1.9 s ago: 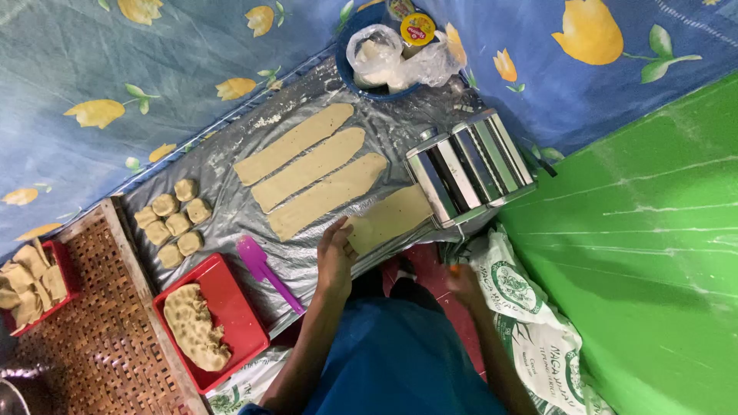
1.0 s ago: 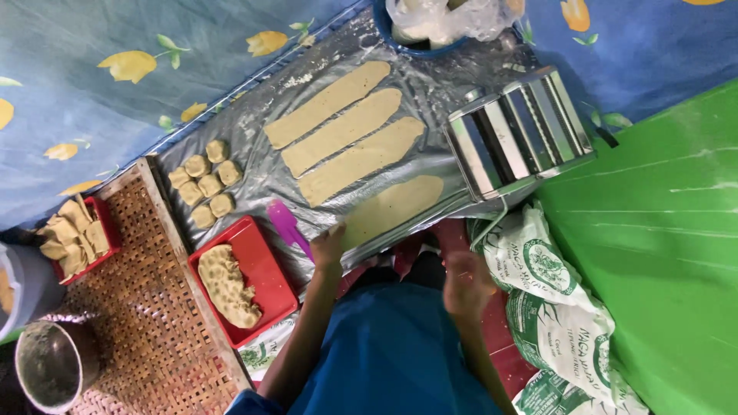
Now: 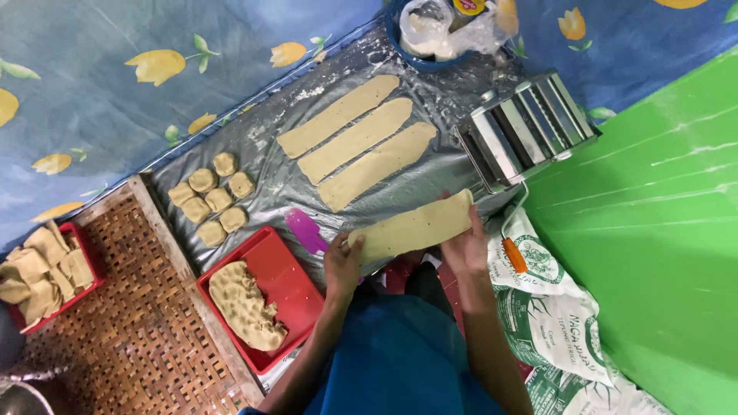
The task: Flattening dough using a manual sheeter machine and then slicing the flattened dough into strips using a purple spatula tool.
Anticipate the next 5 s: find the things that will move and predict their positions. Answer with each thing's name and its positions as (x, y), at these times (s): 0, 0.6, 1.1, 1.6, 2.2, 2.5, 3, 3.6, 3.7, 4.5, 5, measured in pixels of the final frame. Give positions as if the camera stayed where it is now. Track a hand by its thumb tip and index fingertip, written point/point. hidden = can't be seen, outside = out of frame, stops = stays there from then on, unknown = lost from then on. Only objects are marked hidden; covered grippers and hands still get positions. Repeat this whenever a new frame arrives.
flattened dough strip: (411, 229) (417, 211) (414, 211) (401, 208) (393, 191) (398, 196) (399, 201) (394, 199) (397, 199) (394, 205) (394, 205)
left hand: (360, 238)/(356, 233) (352, 223)/(349, 216) (364, 226)/(363, 221) (353, 224)/(353, 230) (360, 227)/(341, 221) (358, 230)/(346, 227) (349, 235)/(343, 231) (376, 227)/(375, 209) (406, 228)/(396, 202) (412, 243)/(372, 214) (398, 241)/(356, 222)
right hand: (475, 201)/(456, 194) (499, 186)/(490, 170) (491, 182)/(480, 168) (446, 179)/(448, 173) (450, 162)/(454, 158) (455, 159)/(457, 157) (463, 155)/(467, 155) (436, 180)/(438, 160) (425, 188)/(435, 164) (431, 187)/(448, 160) (403, 210)/(409, 184)

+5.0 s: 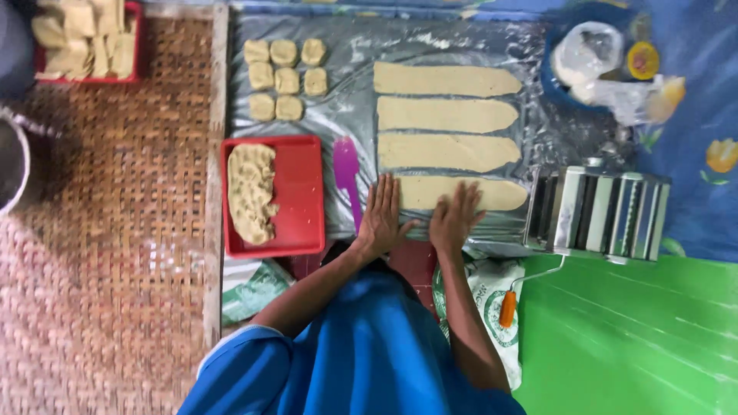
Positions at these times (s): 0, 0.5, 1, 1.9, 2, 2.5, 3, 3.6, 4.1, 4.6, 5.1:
purple plastic spatula: (348, 178) (341, 170) (395, 187) (392, 190) (392, 189) (389, 195) (400, 220) (403, 193) (415, 200) (401, 204) (396, 206)
left hand: (421, 221)/(396, 180) (353, 240)/(350, 227) (369, 220)/(369, 215) (390, 190)/(392, 184) (391, 191)/(392, 183) (390, 179)/(391, 176) (279, 199)/(277, 197) (286, 200)/(281, 194) (398, 202)/(398, 200) (290, 207)/(295, 196) (329, 208)/(328, 205)
right hand: (441, 197)/(463, 178) (341, 198)/(352, 172) (398, 207)/(399, 206) (394, 216)/(395, 217) (396, 215)/(396, 215) (401, 222)/(399, 223) (415, 244)/(408, 253) (413, 213)/(410, 220) (423, 223)/(418, 232) (417, 225)/(412, 234) (413, 225)/(411, 233)

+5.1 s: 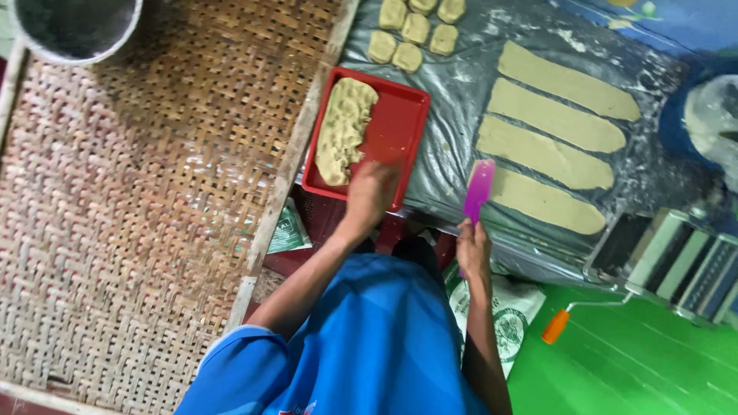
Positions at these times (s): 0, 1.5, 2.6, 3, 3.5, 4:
left hand: (397, 178)/(397, 174) (340, 168)/(343, 159) (470, 196)/(474, 175) (469, 197)/(475, 177) (468, 196)/(473, 176) (465, 191)/(469, 174)
right hand: (469, 220)/(460, 228) (474, 224)/(464, 227) (466, 218)/(462, 228) (465, 219)/(462, 228) (458, 219)/(448, 232) (453, 214)/(451, 220)

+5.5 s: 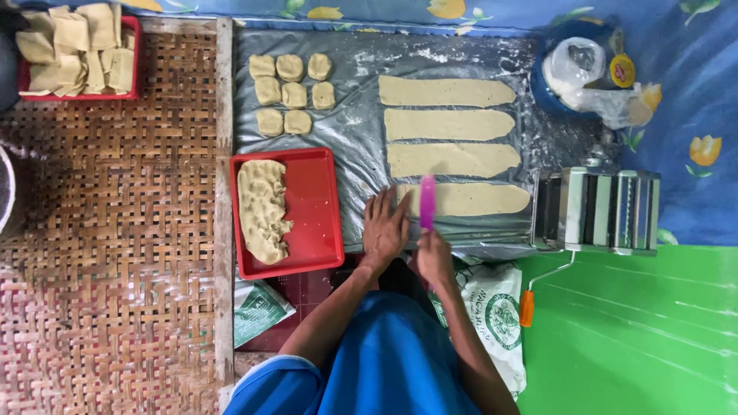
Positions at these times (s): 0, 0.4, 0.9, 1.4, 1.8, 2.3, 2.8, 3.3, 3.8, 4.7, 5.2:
left hand: (405, 214)/(410, 194) (414, 216)/(414, 193) (415, 216)/(416, 193) (417, 217)/(416, 190) (413, 212)/(414, 187) (400, 210)/(398, 190) (400, 210)/(398, 190) (400, 210)/(399, 192) (403, 211)/(404, 190) (424, 222)/(428, 198) (423, 220)/(426, 196)
right hand: (425, 236)/(420, 237) (424, 231)/(420, 239) (417, 232)/(417, 240) (412, 224)/(412, 234) (417, 241)/(412, 253) (421, 247)/(419, 260) (414, 258)/(418, 250) (413, 252)/(417, 252) (413, 225)/(411, 240) (429, 228)/(426, 242) (424, 225)/(423, 236)

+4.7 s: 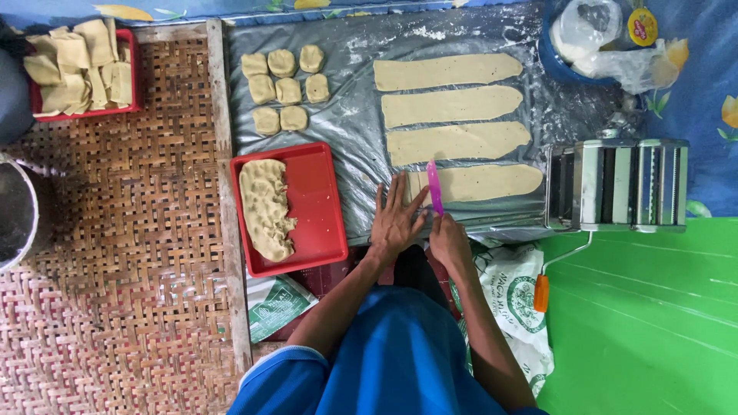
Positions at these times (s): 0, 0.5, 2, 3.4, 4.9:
purple plastic spatula: (435, 190) (433, 189) (440, 214) (444, 185) (450, 212)
left hand: (428, 212)/(431, 187) (427, 210)/(428, 185) (423, 210)/(423, 184) (447, 221)/(443, 185) (433, 204)/(419, 176)
right hand: (432, 218)/(432, 232) (427, 216)/(429, 227) (441, 240)/(438, 255) (437, 216)/(443, 214) (452, 243)/(452, 241)

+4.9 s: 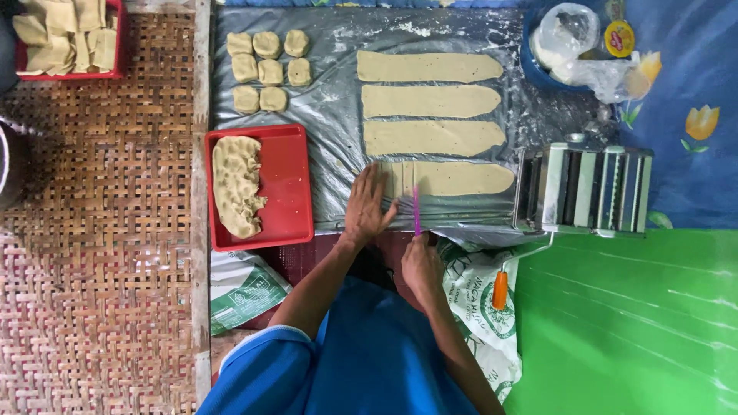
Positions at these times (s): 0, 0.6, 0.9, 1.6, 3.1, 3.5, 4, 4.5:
purple plastic spatula: (416, 211) (424, 188) (425, 186) (424, 186) (439, 200) (432, 186) (434, 186) (428, 182)
left hand: (399, 201)/(387, 173) (412, 231)/(420, 195) (411, 230)/(420, 195) (409, 231)/(419, 196) (406, 224)/(405, 191) (403, 228)/(406, 195) (404, 229)/(406, 195) (409, 204)/(413, 179)
right hand: (415, 241)/(417, 240) (420, 218)/(422, 219) (422, 213)/(424, 215) (417, 216)/(421, 217) (434, 227)/(428, 233) (428, 213)/(427, 219) (425, 215)/(426, 219) (425, 207)/(426, 213)

